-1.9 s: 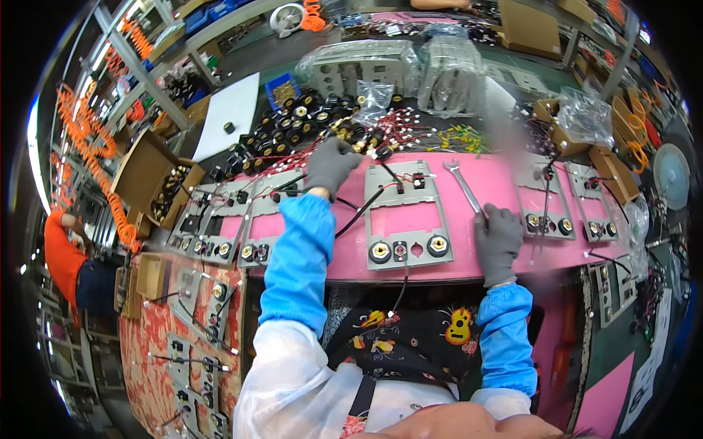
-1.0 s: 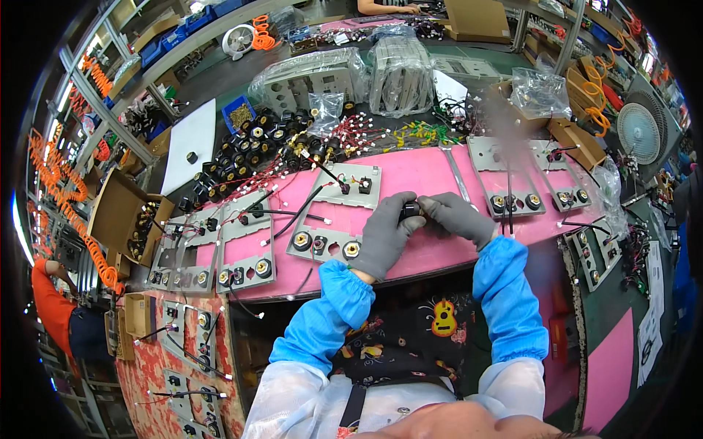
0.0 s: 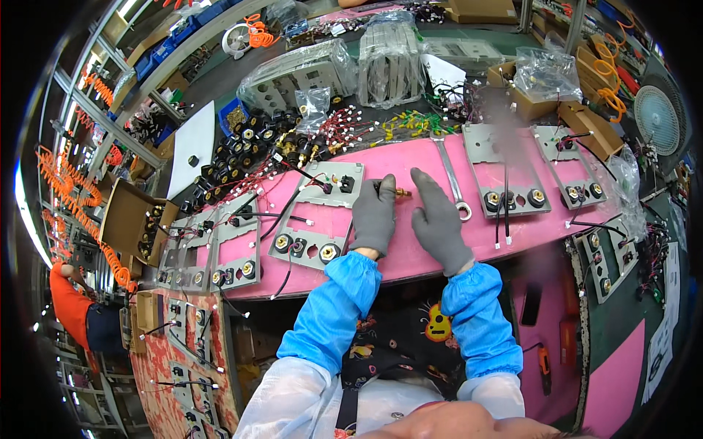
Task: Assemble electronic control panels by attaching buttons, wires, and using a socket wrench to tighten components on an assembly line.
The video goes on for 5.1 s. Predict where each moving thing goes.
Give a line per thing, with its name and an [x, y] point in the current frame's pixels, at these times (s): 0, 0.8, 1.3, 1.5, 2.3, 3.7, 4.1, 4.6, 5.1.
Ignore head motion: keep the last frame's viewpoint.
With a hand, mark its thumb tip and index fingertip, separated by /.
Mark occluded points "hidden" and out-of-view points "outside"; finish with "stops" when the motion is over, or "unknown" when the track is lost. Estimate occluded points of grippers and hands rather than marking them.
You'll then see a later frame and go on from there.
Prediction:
black terminal post with brass stud: [391, 193] [385, 190] [384, 189] [376, 195] [391, 223] [391, 223] [391, 223] [395, 235] [380, 313]
left hand: [391, 177]/[383, 187] [379, 176]/[381, 190] [378, 176]/[384, 191] [389, 188]/[381, 188] [376, 176]/[363, 137] [374, 171]/[383, 159] [342, 205]/[350, 170] [407, 250]/[397, 223] [386, 328]/[389, 296]
right hand: [422, 211]/[413, 176] [423, 212]/[412, 179] [424, 209]/[420, 175] [425, 207]/[421, 175] [431, 210]/[425, 184] [433, 211]/[429, 189] [439, 205]/[435, 188] [429, 232]/[437, 217] [399, 312]/[398, 325]

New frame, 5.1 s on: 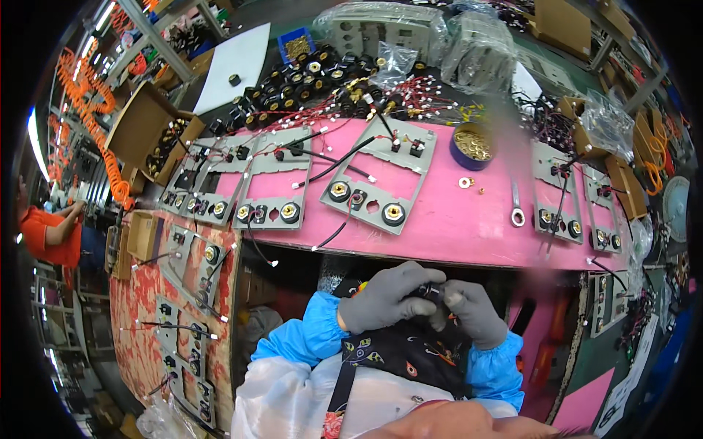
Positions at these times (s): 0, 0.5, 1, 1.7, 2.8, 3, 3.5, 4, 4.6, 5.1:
gray metal control panel with wires: [381, 173] [381, 173] [381, 173] [381, 173] [381, 173] [384, 177] [388, 224] [396, 226] stops
black terminal post with brass stud: [426, 291] [405, 246] [408, 250] [406, 255] [368, 257] [370, 265] [391, 271] [405, 283] [402, 283] [399, 280]
black insulating ring: hidden hidden hidden hidden hidden [387, 175] [391, 236] [404, 253] [401, 247] [394, 248]
left hand: [433, 308]/[440, 276] [393, 241]/[411, 240] [394, 243]/[412, 241] [388, 245]/[416, 250] [350, 250]/[362, 269] [355, 258]/[376, 265] [384, 277]/[382, 279] [397, 305]/[408, 288] [391, 308]/[399, 291] [379, 312]/[389, 298]
right hand: [450, 294]/[436, 306] [422, 280]/[426, 262] [429, 296]/[426, 277] [413, 276]/[418, 223] [409, 209]/[397, 187] [387, 180]/[382, 168] [396, 246]/[384, 229] [409, 263]/[395, 240] [403, 258]/[391, 237] [399, 260]/[385, 238]

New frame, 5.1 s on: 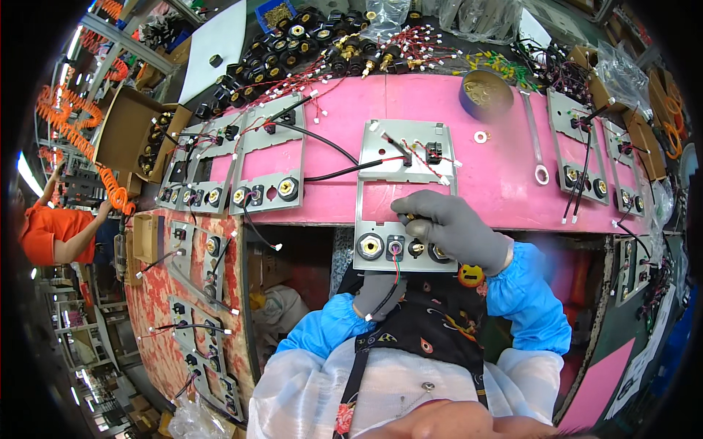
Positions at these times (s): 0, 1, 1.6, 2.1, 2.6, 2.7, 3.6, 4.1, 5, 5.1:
gray metal control panel with wires: [405, 194] [395, 108] [404, 106] [402, 107] [399, 108] [401, 108] [400, 109] [395, 106] stops
black terminal post with brass stud: [416, 248] [420, 156] [421, 152] [422, 148] [419, 148] [422, 147] hidden hidden hidden hidden
black insulating ring: [408, 217] [420, 150] [424, 151] [420, 151] [417, 150] [421, 149] hidden hidden hidden hidden
left hand: [397, 285]/[407, 269] [400, 161]/[406, 148] [408, 164]/[412, 152] [399, 156]/[402, 146] [397, 158]/[399, 145] [398, 156]/[402, 144] [400, 159]/[403, 143] [398, 161]/[399, 142] [408, 167]/[409, 152] [407, 166]/[407, 154]
right hand: [414, 231]/[397, 208] [436, 155]/[413, 134] [426, 161]/[430, 144] [506, 94]/[502, 92] [490, 93]/[487, 92] [492, 82]/[488, 79] [426, 144]/[423, 120] [424, 147]/[416, 122] [439, 160]/[442, 145] [437, 159]/[440, 140]

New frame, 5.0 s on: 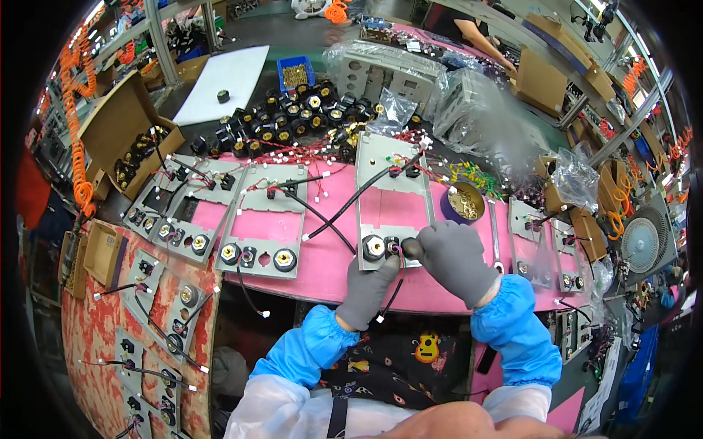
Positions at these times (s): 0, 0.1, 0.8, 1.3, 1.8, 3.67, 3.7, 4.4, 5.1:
gray metal control panel with wires: [394, 203] [394, 202] [392, 202] [396, 201] [409, 193] [410, 195] [410, 194] [407, 198] [419, 200]
right hand: [420, 255]/[424, 243] [419, 253]/[423, 238] [413, 258]/[413, 242] [415, 263]/[415, 244] [421, 253]/[431, 238] [427, 262]/[424, 239] [425, 261]/[419, 242] [412, 252]/[421, 251] [493, 249]/[497, 240]

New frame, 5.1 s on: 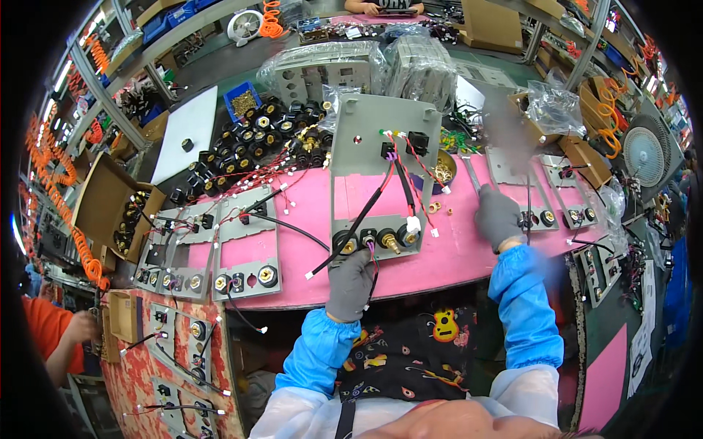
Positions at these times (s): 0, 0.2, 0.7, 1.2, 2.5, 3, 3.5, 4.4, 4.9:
gray metal control panel with wires: [379, 181] [371, 182] [363, 184] [362, 188] [371, 183] [364, 185] [367, 209] [341, 201] [325, 199]
silver combination wrench: [477, 187] [474, 187] [513, 198] [501, 251] [433, 254] [423, 225] [431, 269] [404, 284] [403, 269]
black terminal post with brass stud: [388, 238] [382, 238] [379, 236] [377, 238] [392, 234] [384, 233] [387, 253] [374, 233] [359, 226]
black insulating ring: [386, 238] [381, 238] [379, 236] [377, 238] [389, 234] [382, 234] [386, 254] [374, 233] [357, 227]
left hand: [364, 253]/[360, 238] [361, 252]/[359, 241] [358, 250]/[360, 248] [354, 255]/[358, 251] [365, 246]/[365, 239] [364, 251]/[366, 242] [358, 264]/[361, 247] [327, 235]/[340, 234] [299, 229]/[320, 235]
right hand: [483, 205]/[485, 195] [476, 206]/[483, 199] [499, 206]/[494, 200] [507, 267]/[507, 250] [459, 261]/[456, 259] [459, 220]/[462, 222] [449, 275]/[446, 280] [402, 295]/[392, 299] [414, 286]/[402, 278]

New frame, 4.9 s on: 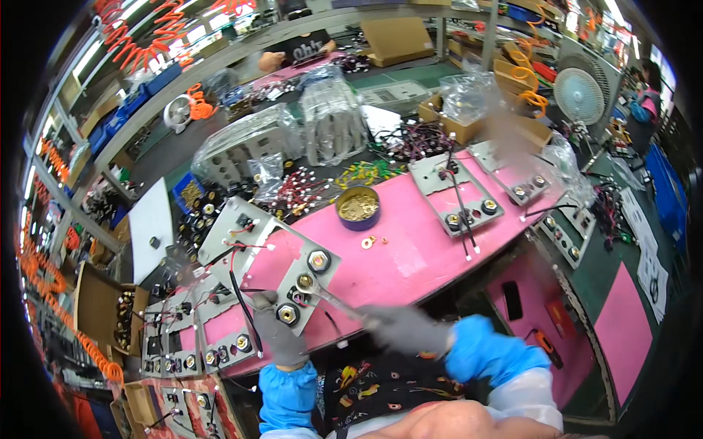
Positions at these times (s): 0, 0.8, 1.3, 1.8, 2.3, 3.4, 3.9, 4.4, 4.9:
gray metal control panel with wires: [269, 267] [244, 270] [245, 284] [243, 288] [249, 277] [249, 253] [247, 258] [246, 255] [251, 258]
silver combination wrench: [345, 308] [342, 306] [354, 320] [329, 328] [346, 314] [325, 308] [351, 302] [338, 303] [349, 314]
black terminal post with brass stud: [305, 281] [294, 296] [303, 315] [298, 285] [305, 291] [298, 262] [295, 286] [303, 266] [299, 285]
black insulating ring: [304, 282] [293, 296] [301, 315] [298, 286] [304, 292] [298, 263] [294, 287] [302, 268] [298, 287]
left hand: [255, 298]/[276, 298] [235, 314]/[258, 316] [241, 326]/[263, 331] [254, 325]/[275, 325] [251, 312]/[276, 316] [251, 292]/[271, 293] [227, 304]/[254, 304] [246, 293]/[268, 293] [233, 305]/[257, 305]
right hand: [368, 319]/[359, 314] [362, 316]/[354, 310] [365, 325]/[359, 318] [342, 346]/[334, 340] [369, 325]/[366, 334] [344, 338]/[332, 333] [383, 308]/[378, 319] [366, 321]/[360, 328] [378, 329]/[368, 333]

